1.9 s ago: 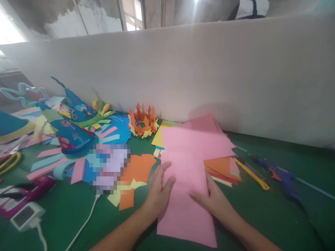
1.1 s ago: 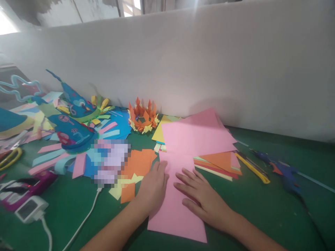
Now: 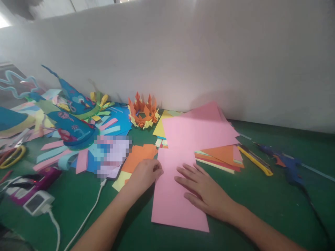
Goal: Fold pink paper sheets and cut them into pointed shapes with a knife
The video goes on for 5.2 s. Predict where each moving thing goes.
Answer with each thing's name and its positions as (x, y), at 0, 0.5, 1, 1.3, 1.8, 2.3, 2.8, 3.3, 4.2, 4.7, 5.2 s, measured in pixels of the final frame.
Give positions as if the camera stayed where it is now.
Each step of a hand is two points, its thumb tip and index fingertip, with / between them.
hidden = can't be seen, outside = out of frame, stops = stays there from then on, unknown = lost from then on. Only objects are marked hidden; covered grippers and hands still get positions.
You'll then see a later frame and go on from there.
left hand: (161, 170)/(161, 175) (159, 172)/(161, 175) (158, 176)/(158, 179) (157, 176)/(158, 180) (156, 176)/(155, 180) (163, 182)/(164, 180) (171, 188)/(180, 173) (170, 188)/(180, 173) (169, 187)/(165, 167) (175, 190)/(169, 165) (175, 196)/(170, 168)
right hand: (184, 195)/(174, 180) (184, 194)/(174, 180) (184, 193)/(173, 181) (184, 193)/(173, 180) (184, 194)/(174, 180) (184, 193)/(174, 181) (185, 194)/(180, 169) (187, 183)/(187, 158) (195, 180)/(178, 165) (187, 186)/(179, 165) (187, 186)/(179, 165)

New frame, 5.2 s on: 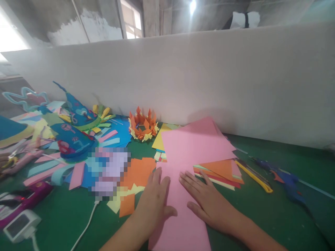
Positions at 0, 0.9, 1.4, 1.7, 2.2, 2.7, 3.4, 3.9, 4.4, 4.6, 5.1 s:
folded pink paper: (177, 204) (177, 203) (177, 203) (177, 203) (177, 204) (177, 200) (171, 187) (171, 187) (168, 185) (167, 184) (163, 179)
yellow utility knife: (256, 178) (256, 178) (256, 178) (256, 178) (256, 178) (256, 178) (256, 178) (256, 178) (255, 177) (256, 180) (263, 221)
left hand: (175, 215)/(169, 183) (176, 214)/(168, 184) (175, 215)/(167, 184) (175, 216)/(167, 186) (173, 213)/(168, 186) (173, 208)/(178, 187) (177, 197)/(181, 189) (179, 199)/(180, 190) (173, 197)/(181, 190) (182, 204)/(184, 192) (184, 210)/(179, 195)
right hand: (188, 203)/(178, 180) (187, 203)/(178, 180) (193, 195)/(189, 168) (195, 199)/(188, 176) (204, 213)/(199, 207) (197, 192)/(197, 193) (188, 177)/(191, 177) (199, 210)/(206, 208) (242, 166)/(238, 169) (250, 171)/(245, 174) (264, 220)/(256, 211)

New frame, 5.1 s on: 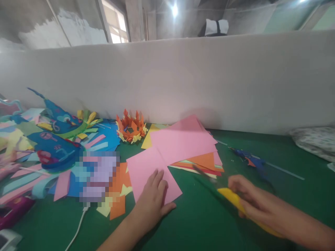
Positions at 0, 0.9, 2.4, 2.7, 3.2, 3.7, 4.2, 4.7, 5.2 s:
folded pink paper: (152, 177) (148, 180) (149, 178) (148, 178) (149, 178) (148, 177) (149, 177) (149, 187) (149, 188)
yellow utility knife: (236, 201) (208, 202) (196, 205) (197, 206) (198, 207) (199, 206) (195, 198) (198, 207) (195, 207)
left hand: (172, 203)/(168, 190) (162, 201)/(159, 198) (166, 185)/(166, 172) (165, 183)/(166, 169) (165, 183)/(165, 169) (164, 183)/(165, 169) (164, 183)/(165, 169) (167, 186)/(168, 176) (164, 181)/(162, 167)
right hand: (237, 199)/(231, 193) (210, 202)/(195, 194) (200, 206)/(185, 197) (200, 207)/(186, 195) (200, 211)/(187, 196) (203, 208)/(189, 195) (199, 201)/(186, 188) (201, 209)/(186, 198) (200, 211)/(186, 199)

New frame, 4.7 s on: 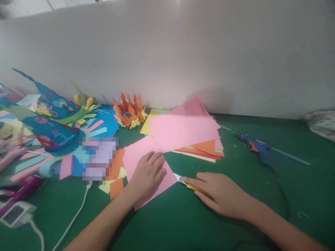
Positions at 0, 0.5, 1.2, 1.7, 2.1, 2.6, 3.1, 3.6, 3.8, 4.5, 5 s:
folded pink paper: (147, 169) (147, 170) (147, 170) (147, 171) (147, 171) (150, 183) stops
yellow utility knife: (194, 188) (191, 187) (186, 183) (182, 175) (179, 171) (185, 176) (180, 176) (175, 168) stops
left hand: (164, 169)/(166, 160) (161, 164)/(161, 152) (161, 164)/(161, 151) (161, 164)/(161, 151) (162, 164)/(161, 150) (157, 160)/(160, 154) (157, 161)/(157, 149) stops
right hand: (197, 189)/(183, 179) (195, 191)/(183, 181) (189, 185)/(179, 173) (184, 178)/(177, 167) (181, 172)/(173, 163) (187, 176)/(176, 169) (183, 178)/(174, 167) (178, 171)/(170, 161) stops

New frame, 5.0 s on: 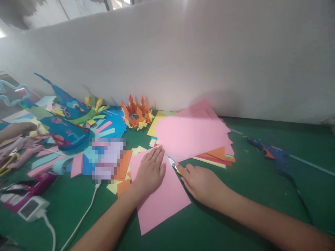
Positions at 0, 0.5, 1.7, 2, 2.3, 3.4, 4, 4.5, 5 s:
yellow utility knife: (181, 174) (180, 171) (181, 159) (185, 163) (185, 163) (185, 162) (189, 153) (188, 144) (181, 150)
left hand: (164, 163)/(165, 150) (164, 164)/(163, 149) (164, 163)/(163, 158) (170, 167)/(160, 148) (169, 166)/(160, 147) (163, 161)/(160, 153) (155, 159)/(158, 156) stops
right hand: (185, 177)/(176, 165) (186, 175)/(177, 164) (183, 163)/(177, 153) (188, 167)/(181, 157) (189, 167)/(182, 156) (190, 166)/(182, 156) (197, 154)/(185, 152) (192, 147)/(182, 146) (179, 151)/(172, 147)

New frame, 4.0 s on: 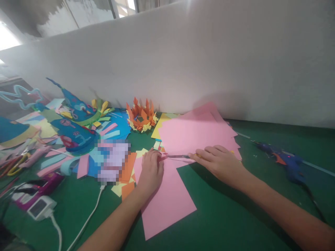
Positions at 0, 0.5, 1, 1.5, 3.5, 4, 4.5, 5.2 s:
folded pink paper: (161, 192) (161, 192) (161, 192) (162, 192) (159, 179) (169, 183) (176, 192) (176, 181)
yellow utility knife: (195, 157) (194, 148) (187, 154) (194, 147) (239, 164) stops
left hand: (159, 162)/(163, 159) (159, 163)/(163, 157) (161, 162)/(164, 160) (166, 164)/(174, 159) unknown
right hand: (203, 158)/(190, 155) (198, 151)/(187, 149) (184, 154)/(177, 150) (196, 152)/(190, 143) (196, 160)/(192, 163) (196, 152)/(198, 156) (192, 153)/(192, 149) (184, 169)/(182, 152)

